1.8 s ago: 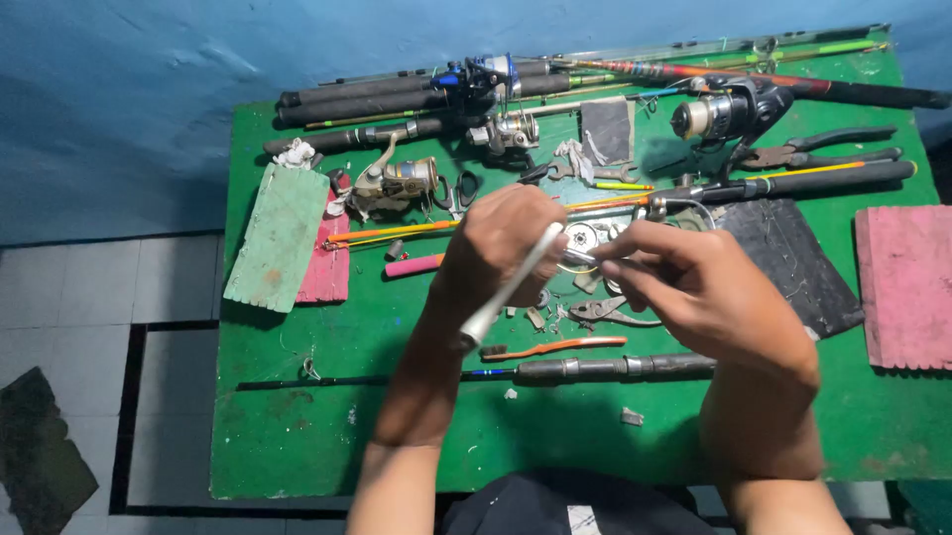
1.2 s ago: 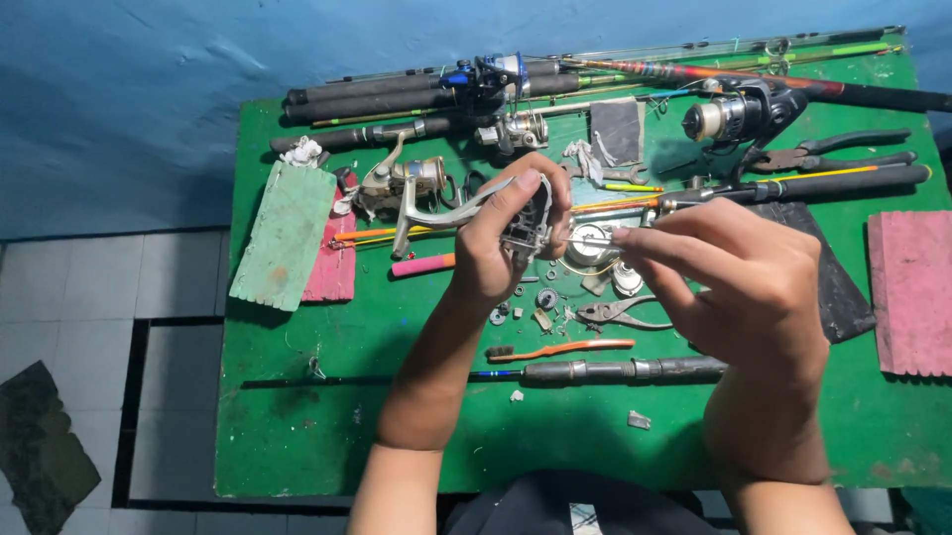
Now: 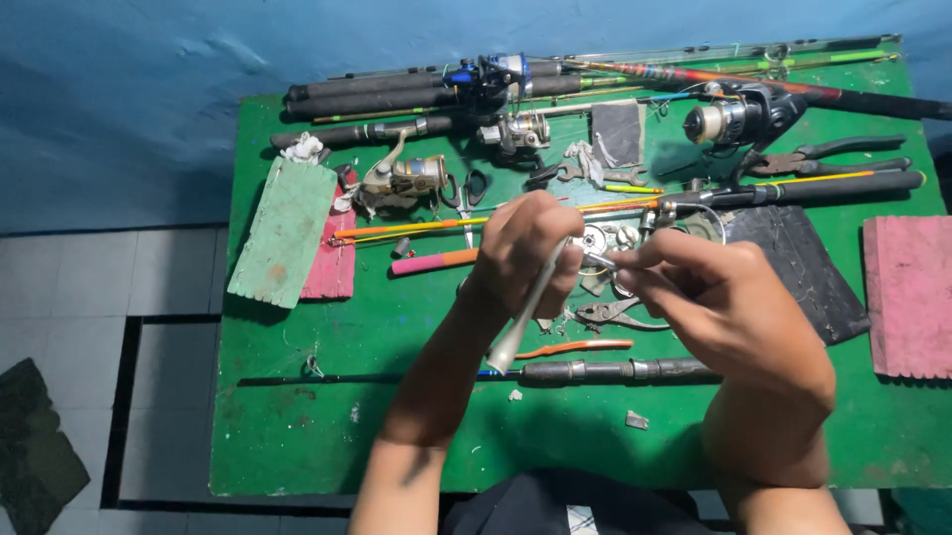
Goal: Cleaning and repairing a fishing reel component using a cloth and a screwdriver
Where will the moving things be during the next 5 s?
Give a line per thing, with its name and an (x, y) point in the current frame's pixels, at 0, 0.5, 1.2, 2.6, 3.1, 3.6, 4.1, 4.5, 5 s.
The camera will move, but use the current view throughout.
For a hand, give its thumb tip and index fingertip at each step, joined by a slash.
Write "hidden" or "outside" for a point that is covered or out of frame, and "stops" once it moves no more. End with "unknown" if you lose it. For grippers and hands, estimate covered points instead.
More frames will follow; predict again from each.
silver fishing reel body: (541, 282) (521, 232) (504, 237) (506, 245) (497, 265) (533, 283) (520, 253) (513, 254) (513, 292)
purple-handled screwdriver: (607, 263) (619, 265) (606, 264) (601, 277) (602, 282) (616, 272) (604, 281) stops
left hand: (574, 249)/(577, 234) (548, 189)/(574, 223) (548, 195)/(577, 222) (537, 201)/(572, 231) (538, 222)/(571, 244) (568, 232)/(585, 238) (531, 209)/(569, 237) (531, 211)/(570, 236) (551, 246)/(569, 244)
right hand: (621, 284)/(630, 292) (641, 270)/(639, 258) (641, 272)/(619, 269) (633, 280)/(618, 271) (639, 292)/(614, 282) (637, 287)/(628, 282) (620, 285)/(614, 277) (620, 284)/(615, 275) (617, 287)/(620, 290)

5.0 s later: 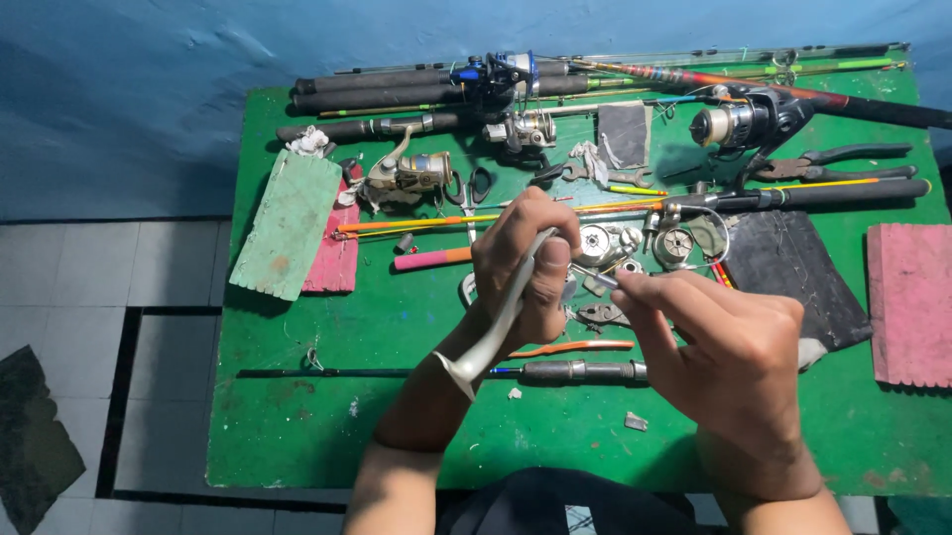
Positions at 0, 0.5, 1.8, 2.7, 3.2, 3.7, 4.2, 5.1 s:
silver fishing reel body: (516, 290) (511, 261) (482, 279) (523, 236) (560, 265) (541, 267) (528, 302) (551, 252)
purple-handled screwdriver: (608, 282) (624, 282) (587, 291) (658, 290) (702, 263) (697, 249) (629, 289) (546, 339)
left hand: (556, 245)/(574, 244) (536, 221)/(574, 235) (528, 235)/(566, 256) (533, 198)/(579, 219) (544, 197)/(627, 274) (498, 228)/(605, 252) (516, 280)/(582, 260) (546, 302)/(598, 224)
right hand: (621, 289)/(623, 291) (640, 292)/(630, 279) (613, 296)/(604, 290) (633, 280)/(640, 272) (660, 265)/(668, 240) (684, 250)/(678, 219) (550, 360)/(542, 337) (643, 312)/(638, 282)

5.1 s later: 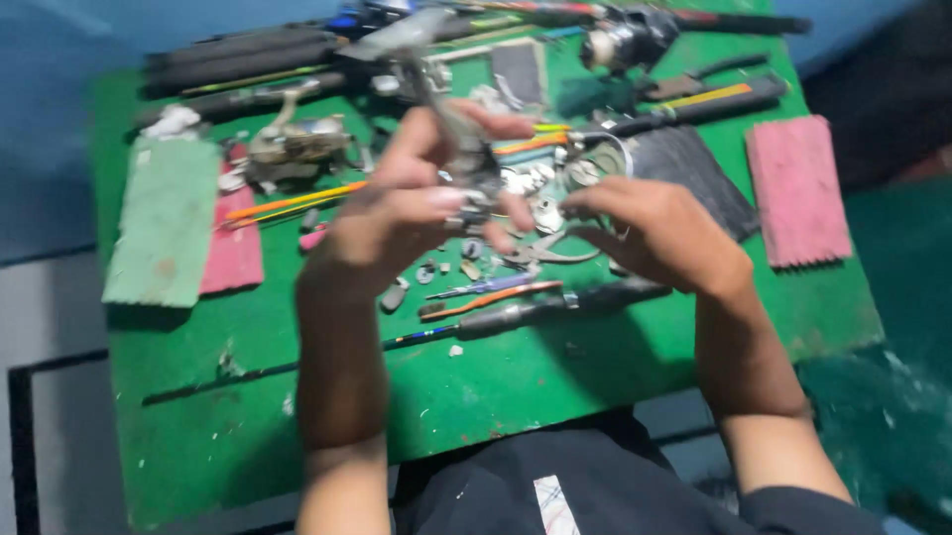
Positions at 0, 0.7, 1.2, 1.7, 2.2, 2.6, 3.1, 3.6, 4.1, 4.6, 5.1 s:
silver fishing reel body: (461, 156) (416, 148) (430, 164) (439, 162) (450, 192) (473, 167) (467, 147) (489, 136) (477, 159) (500, 119) (495, 99)
grey cleaning cloth: hidden (654, 245) (703, 237) (795, 216) (718, 230) (660, 95) (636, 104) (544, 117) (549, 111) (618, 92) (577, 99)
left hand: (459, 202)/(506, 127) (366, 149)/(469, 84) (383, 136)/(498, 94) (382, 108)/(502, 128) (392, 113)/(525, 163) (442, 94)/(509, 129) (434, 107)/(485, 95) (450, 93)/(526, 103) (447, 119)/(523, 125) (471, 116)/(529, 98) (462, 99)/(529, 83)
right hand: (575, 238)/(566, 208) (684, 260)/(689, 249) (727, 229)/(733, 189) (844, 206)/(834, 189) (822, 125)/(786, 159) (711, 107)/(791, 107) (699, 72)/(760, 11) (533, 125)/(524, 111) (486, 130)/(583, 45) (598, 53)/(631, 69) (594, 62)/(608, 58)

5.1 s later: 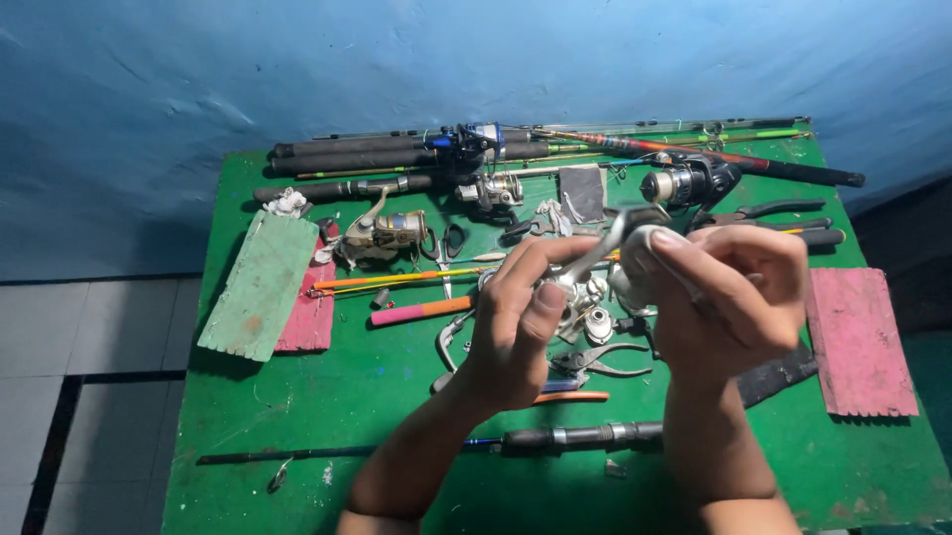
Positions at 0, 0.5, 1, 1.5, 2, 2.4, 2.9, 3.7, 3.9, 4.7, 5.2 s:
silver fishing reel body: (573, 275) (555, 299) (544, 303) (556, 299) (548, 302) (547, 311) (544, 317) (549, 304) (558, 299) (604, 282) (605, 290)
grey cleaning cloth: (640, 267) (577, 331) (596, 313) (611, 298) (597, 302) (600, 317) (612, 305) (679, 275) (661, 289) (645, 306) (637, 306)
left hand: (552, 288)/(598, 252) (540, 285)/(581, 244) (577, 308)/(578, 261) (586, 312)/(578, 265) (566, 300)/(568, 267) (574, 311)/(579, 275) (575, 318)/(581, 271) (582, 321)/(562, 252) (609, 329)/(567, 241) (604, 310)/(618, 283) (618, 317)/(627, 307)
right hand: (656, 237)/(670, 239) (576, 276)/(563, 265) (621, 262)/(600, 253) (630, 254)/(608, 236) (613, 275)/(587, 255) (623, 280)/(604, 271) (628, 300)/(594, 285) (756, 281)/(761, 248) (701, 285)/(709, 267) (691, 270)/(686, 265) (649, 259)/(626, 240)

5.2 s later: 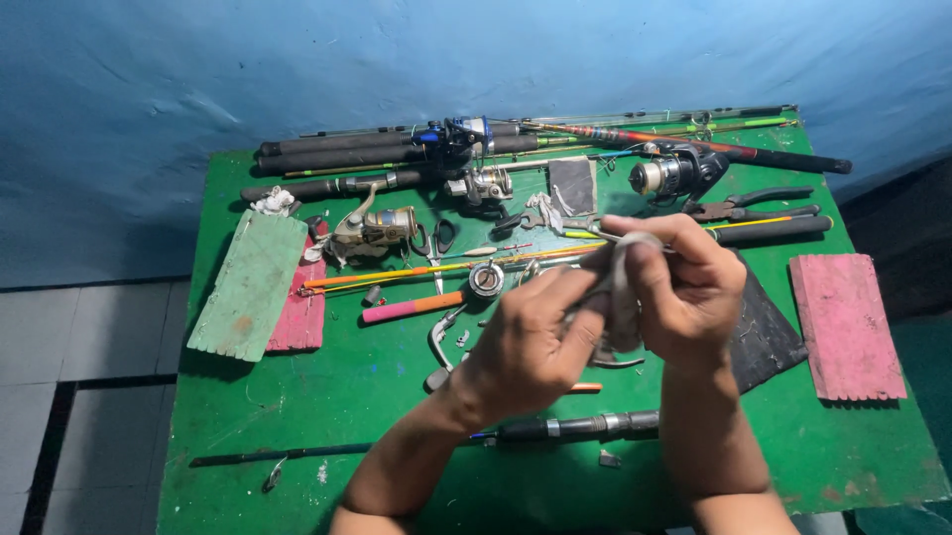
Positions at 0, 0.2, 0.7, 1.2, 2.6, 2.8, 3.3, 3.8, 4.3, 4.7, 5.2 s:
silver fishing reel body: (592, 275) (590, 267) (591, 267) (603, 265) (538, 281) (540, 283) (548, 294) (556, 294) (553, 309) (562, 329) (515, 300)
grey cleaning cloth: (625, 290) (633, 298) (614, 301) (622, 296) (611, 312) (622, 318) (584, 340) (592, 319) (655, 329) (653, 343) (666, 368)
left hand: (605, 301)/(615, 291) (590, 300)/(598, 287) (594, 303)/(601, 294) (604, 296)/(612, 282) (540, 304)/(567, 283) (571, 270)/(576, 258) (576, 279)/(562, 280) (583, 280)/(571, 288) (561, 324)/(585, 329) (593, 332)/(587, 352) (529, 296)/(542, 299)
right hand: (635, 243)/(612, 225) (599, 270)/(597, 224) (600, 280)/(603, 232) (627, 267)/(621, 242) (656, 275)/(632, 263) (641, 267)/(623, 261) (589, 293)/(576, 275) (577, 290)/(578, 288) (683, 295)/(680, 269) (697, 316)/(697, 283) (700, 352)/(678, 318)

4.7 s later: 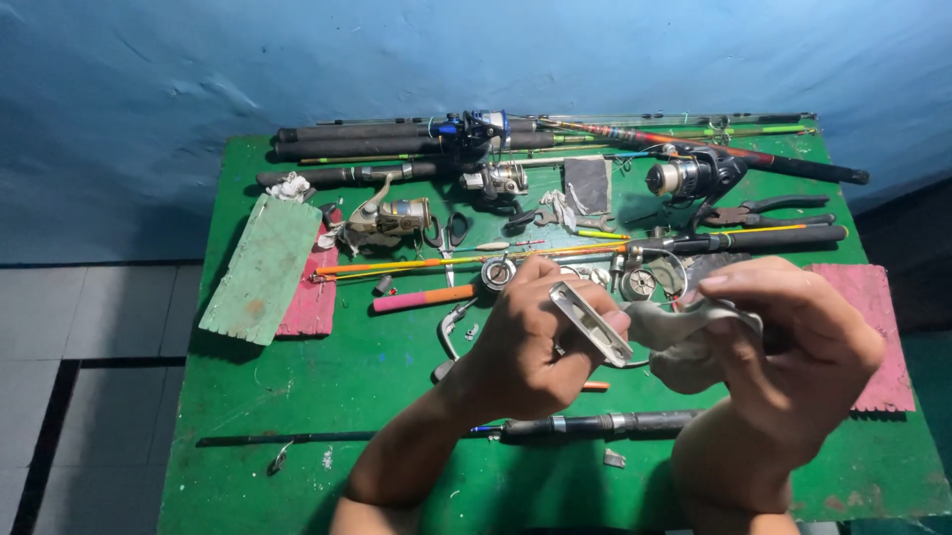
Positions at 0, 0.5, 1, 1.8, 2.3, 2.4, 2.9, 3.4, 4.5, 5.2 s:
silver fishing reel body: (583, 324) (537, 293) (499, 289) (543, 316) (566, 313) (574, 311) (591, 309) (581, 316) (586, 332) (573, 326)
purple-handled screwdriver: (544, 376) (544, 376) (544, 376) (690, 368) (861, 359) (860, 357) (801, 352) (773, 347) (761, 309) (738, 350)
grey cleaning cloth: (684, 339) (686, 367) (660, 366) (688, 386) (688, 386) (688, 386) (688, 386) (688, 386) (688, 386) hidden
left hand: (615, 328)/(608, 348) (551, 290)/(564, 293) (531, 274)/(520, 296) (562, 322)/(575, 319) (601, 337)/(593, 312) (612, 334)/(598, 314) (636, 325)/(623, 309) (628, 332)/(608, 302) (625, 350)/(589, 345) (605, 350)/(588, 329)
right hand: (721, 316)/(721, 284) (715, 355)/(694, 320) (654, 378)/(661, 346) (557, 377)/(553, 372) (828, 344)/(894, 317) (919, 383)/(892, 339) (688, 351)/(721, 337) (652, 342)/(675, 338) (673, 337)/(685, 318) (641, 347)/(658, 345)

